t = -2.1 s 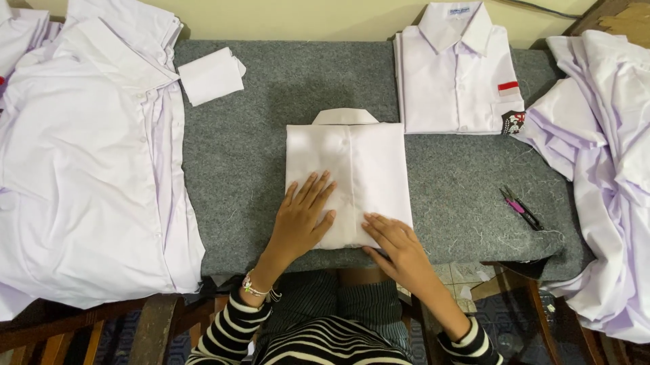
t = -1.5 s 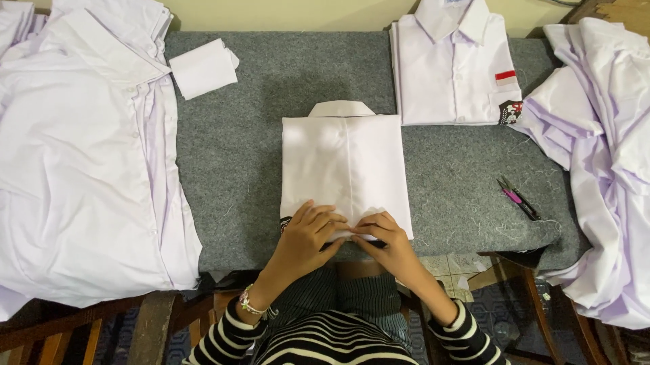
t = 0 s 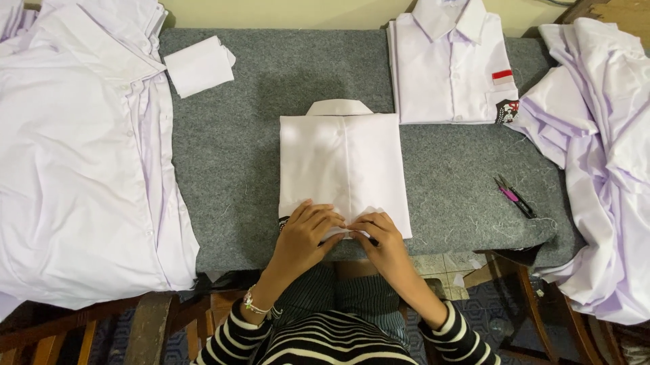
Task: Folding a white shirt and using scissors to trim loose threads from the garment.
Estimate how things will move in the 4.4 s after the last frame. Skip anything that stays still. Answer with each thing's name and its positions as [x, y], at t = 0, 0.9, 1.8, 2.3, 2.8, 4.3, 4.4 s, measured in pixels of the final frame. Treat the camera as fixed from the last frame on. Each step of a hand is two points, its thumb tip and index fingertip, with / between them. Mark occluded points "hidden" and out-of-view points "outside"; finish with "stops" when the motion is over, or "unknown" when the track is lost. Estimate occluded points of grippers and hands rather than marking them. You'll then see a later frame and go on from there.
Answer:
left hand: [344, 234]/[341, 225] [344, 236]/[342, 227] [334, 206]/[329, 174] [326, 187]/[323, 160] [317, 108]/[303, 114] [326, 148]/[337, 127] [327, 148]/[338, 127]
right hand: [351, 231]/[347, 228] [353, 233]/[348, 229] [367, 213]/[375, 186] [403, 170]/[394, 165] [362, 101]/[376, 112] [327, 257]/[317, 224] [330, 261]/[318, 235]

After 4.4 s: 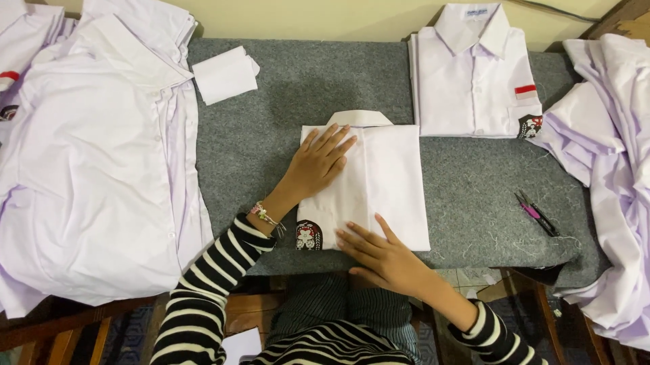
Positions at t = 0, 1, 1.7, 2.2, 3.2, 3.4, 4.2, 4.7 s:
folded white shirt with chest badge: [363, 186] [363, 186] [362, 187] [364, 185] [343, 171] [354, 177] [353, 183] [351, 185]
left hand: [345, 158]/[357, 138] [344, 159]/[356, 140] [326, 176]/[303, 168] [330, 164]/[326, 161] [407, 154]/[394, 90] [412, 163]/[408, 114] [301, 227]/[296, 224] [293, 230]/[285, 221]
right hand: [346, 272]/[335, 245] [343, 273]/[342, 257] [366, 218]/[373, 188] [371, 192]/[381, 171] [404, 148]/[380, 141] [421, 151]/[400, 145] [414, 234]/[416, 229] [415, 240]/[418, 237]

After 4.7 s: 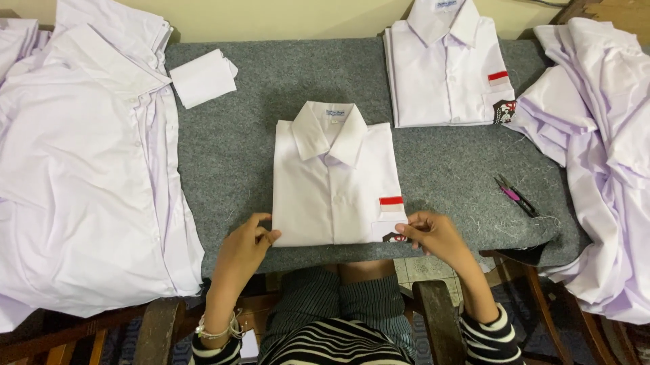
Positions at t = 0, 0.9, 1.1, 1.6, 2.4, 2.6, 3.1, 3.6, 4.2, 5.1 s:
left hand: [279, 228]/[271, 219] [284, 117]/[285, 121] [283, 117]/[283, 123] [285, 117]/[281, 127] [288, 126]/[282, 125] [288, 136]/[279, 126] [330, 147]/[321, 117] [335, 149]/[321, 117] [359, 145]/[360, 119] [357, 145]/[356, 117]
right hand: [401, 230]/[405, 228] [383, 124]/[380, 126] [383, 126]/[382, 129] [387, 129]/[391, 127] [384, 134]/[392, 127] [381, 132]/[393, 124] [338, 148]/[346, 122] [368, 130]/[360, 121] [377, 187]/[379, 164] [347, 198]/[357, 170]

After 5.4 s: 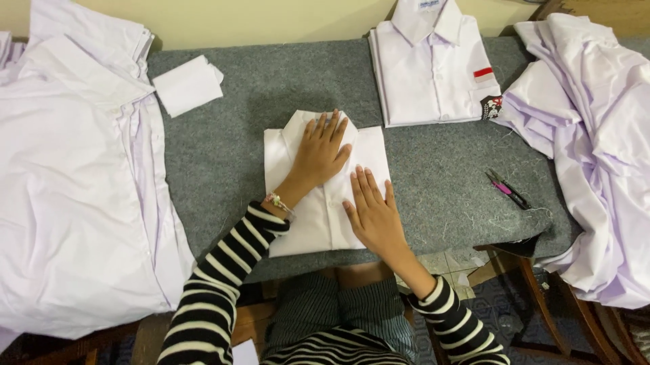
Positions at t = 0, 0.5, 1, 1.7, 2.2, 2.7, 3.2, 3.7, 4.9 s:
left hand: [350, 147]/[347, 119] [302, 151]/[289, 123] [305, 153]/[289, 123] [295, 164]/[281, 137] [327, 228]/[323, 195] [287, 243]/[276, 210] [273, 255]/[268, 251] [279, 254]/[276, 255] [297, 214]/[290, 189]
right hand: [344, 203]/[351, 176] [302, 219]/[308, 188] [325, 232]/[324, 216] [347, 167]/[347, 143] [330, 236]/[327, 203] [377, 235]/[377, 201] [404, 240]/[407, 238] [404, 238]/[404, 238] [372, 204]/[371, 176]

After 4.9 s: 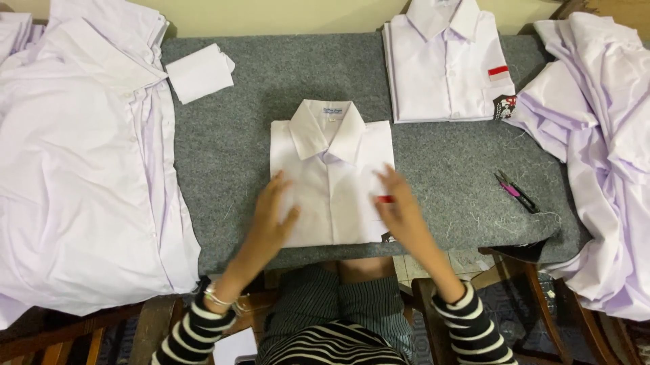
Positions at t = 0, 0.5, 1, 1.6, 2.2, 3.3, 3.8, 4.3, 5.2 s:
folded white shirt with chest badge: [332, 179] [333, 182] [352, 161] [452, 47] [442, 61] stops
left hand: [299, 205]/[293, 180] [272, 165]/[270, 169] [292, 137]/[295, 141] [406, 19]/[401, 28] [396, 46]/[389, 51] [439, 33]/[422, 10] [439, 51]/[424, 19] [433, 80]/[423, 49] [319, 206]/[312, 174]
right hand: [374, 199]/[375, 171] [381, 164]/[390, 160] [402, 140]/[396, 136] [519, 24]/[514, 29] [494, 44]/[498, 49] [457, 16]/[451, 9] [470, 34]/[476, 26] [476, 57]/[483, 46] [360, 201]/[360, 174]

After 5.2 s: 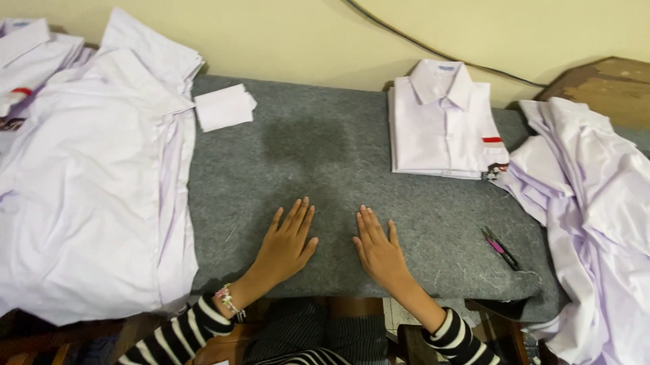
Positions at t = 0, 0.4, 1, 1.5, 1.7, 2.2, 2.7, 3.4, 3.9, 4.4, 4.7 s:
loose unbuttoned white shirt: [93, 188] [93, 188] [93, 188] [105, 192] [104, 189] [101, 182] [197, 201] [327, 187] [303, 237] [292, 244] [303, 238]
left hand: [316, 240]/[313, 209] [310, 240]/[308, 211] [75, 207]/[47, 195] [22, 200]/[22, 204] [1, 203]/[1, 204] [151, 218]/[165, 202] [105, 208]/[107, 183] [236, 251]/[238, 235] [210, 305]/[213, 287] [187, 268]/[193, 252] [211, 213]/[207, 189]
right hand: [354, 239]/[356, 214] [351, 237]/[356, 212] [182, 183]/[180, 174] [165, 169]/[173, 169] [168, 162]/[171, 165] [159, 148]/[149, 158] [247, 138]/[243, 135] [343, 85]/[319, 80] [271, 175]/[261, 167] [418, 191]/[420, 184] [402, 224]/[392, 222]

